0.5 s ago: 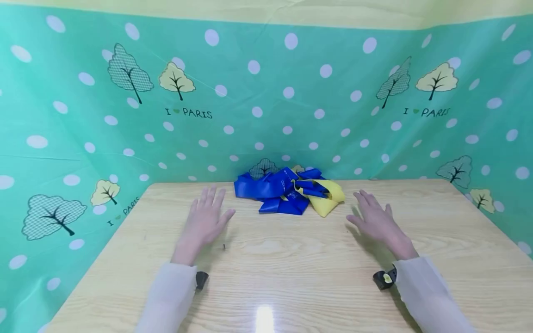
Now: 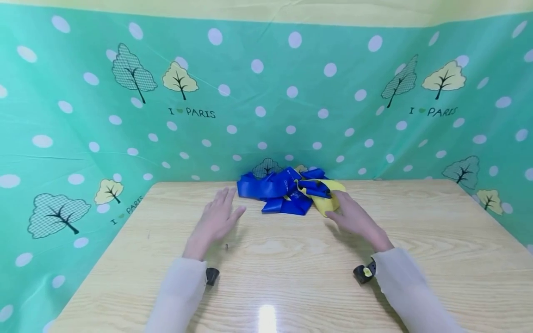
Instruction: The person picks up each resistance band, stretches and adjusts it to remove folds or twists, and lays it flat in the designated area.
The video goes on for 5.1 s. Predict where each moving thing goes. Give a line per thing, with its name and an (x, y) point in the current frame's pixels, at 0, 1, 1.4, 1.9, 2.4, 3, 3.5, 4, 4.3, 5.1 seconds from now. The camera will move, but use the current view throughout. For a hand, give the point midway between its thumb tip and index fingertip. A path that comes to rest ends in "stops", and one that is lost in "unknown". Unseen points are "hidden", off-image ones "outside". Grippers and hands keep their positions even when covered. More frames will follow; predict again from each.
blue resistance band: (257, 187) (257, 187) (262, 184) (263, 183) (259, 182) (261, 189) (259, 191) (258, 193) (257, 194) (263, 196)
left hand: (235, 198) (258, 194) (263, 193) (262, 191) (265, 191) (255, 189) (254, 196) (259, 217) (266, 213) (257, 199)
right hand: (329, 202) (291, 181) (283, 184) (273, 178) (270, 181) (268, 197) (274, 206) (281, 199) (279, 202) (279, 224)

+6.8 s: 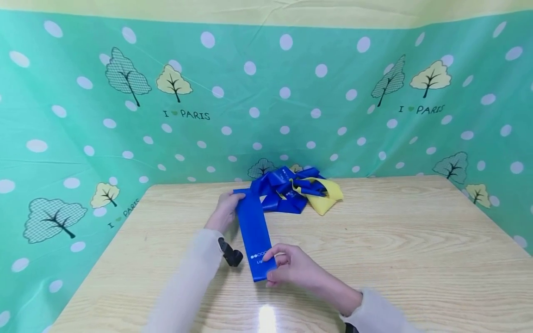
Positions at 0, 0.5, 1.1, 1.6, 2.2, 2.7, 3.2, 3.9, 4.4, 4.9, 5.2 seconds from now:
blue resistance band: (253, 227) (248, 233) (238, 237) (226, 246) (221, 261) (219, 260) (216, 258) (221, 270) stops
left hand: (239, 194) (231, 188) (221, 190) (213, 196) (218, 207) (217, 210) (218, 209) (209, 211) (241, 204) (257, 209) (260, 202)
right hand: (262, 270) (256, 291) (238, 294) (231, 305) (215, 332) outside outside (235, 301) (264, 238) (276, 210) (276, 210)

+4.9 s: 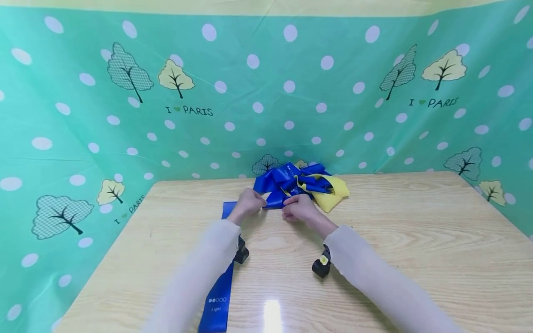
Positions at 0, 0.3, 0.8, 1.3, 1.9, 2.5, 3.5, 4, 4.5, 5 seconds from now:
blue resistance band: (281, 191) (282, 189) (282, 183) (282, 180) (286, 175) (287, 170) (280, 184) (284, 195) (286, 200) (284, 203)
left hand: (261, 206) (264, 200) (270, 178) (273, 166) (277, 156) (279, 142) (274, 156) (278, 172) (280, 176) (275, 183)
right hand: (280, 208) (280, 207) (283, 190) (287, 176) (292, 156) (292, 140) (286, 161) (281, 170) (281, 178) (282, 184)

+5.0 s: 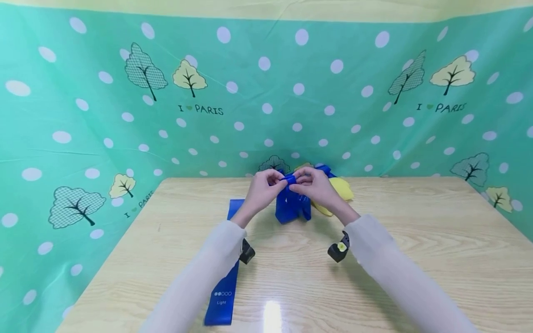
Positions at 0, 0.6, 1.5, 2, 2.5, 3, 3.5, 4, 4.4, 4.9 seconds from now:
left hand: (282, 182) (281, 183) (275, 192) (278, 190) (275, 195) (276, 198) (277, 199) (278, 205) (277, 216) (274, 189)
right hand: (289, 183) (299, 195) (305, 197) (299, 194) (306, 197) (306, 197) (302, 181) (299, 162) (294, 170) (289, 176)

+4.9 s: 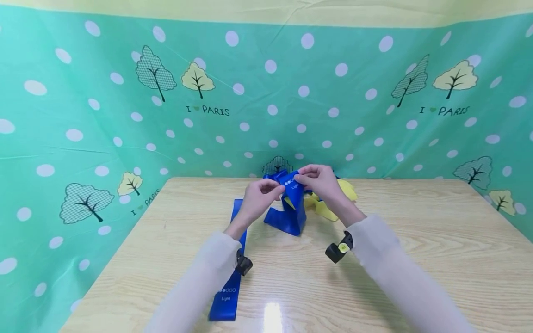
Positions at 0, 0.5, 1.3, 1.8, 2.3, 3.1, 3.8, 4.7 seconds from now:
blue resistance band: (291, 205) (289, 203) (287, 202) (283, 202) (284, 202) (283, 193) (287, 185) (295, 191)
left hand: (279, 188) (277, 177) (275, 176) (271, 184) (281, 186) (279, 180) (279, 205) (288, 230)
right hand: (294, 176) (292, 179) (292, 199) (290, 189) (291, 186) (285, 193) (293, 170) (299, 160)

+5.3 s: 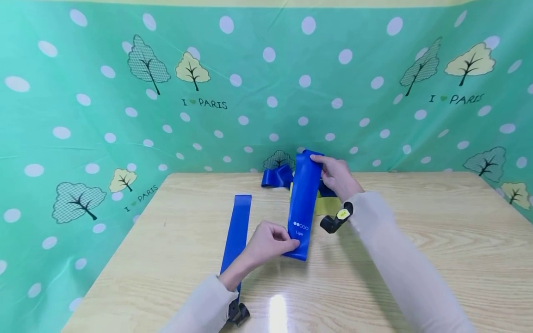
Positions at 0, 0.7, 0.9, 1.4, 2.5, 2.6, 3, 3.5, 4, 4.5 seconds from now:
blue resistance band: (304, 199) (302, 212) (299, 216) (285, 225) (263, 249) stops
left hand: (293, 249) (283, 270) (279, 277) (265, 291) (250, 312) (249, 313) (246, 317) (247, 317) (246, 310) (254, 266)
right hand: (313, 155) (312, 154) (312, 154) (294, 165) (267, 194) (268, 195) (267, 195) (269, 196) (272, 191) (293, 177)

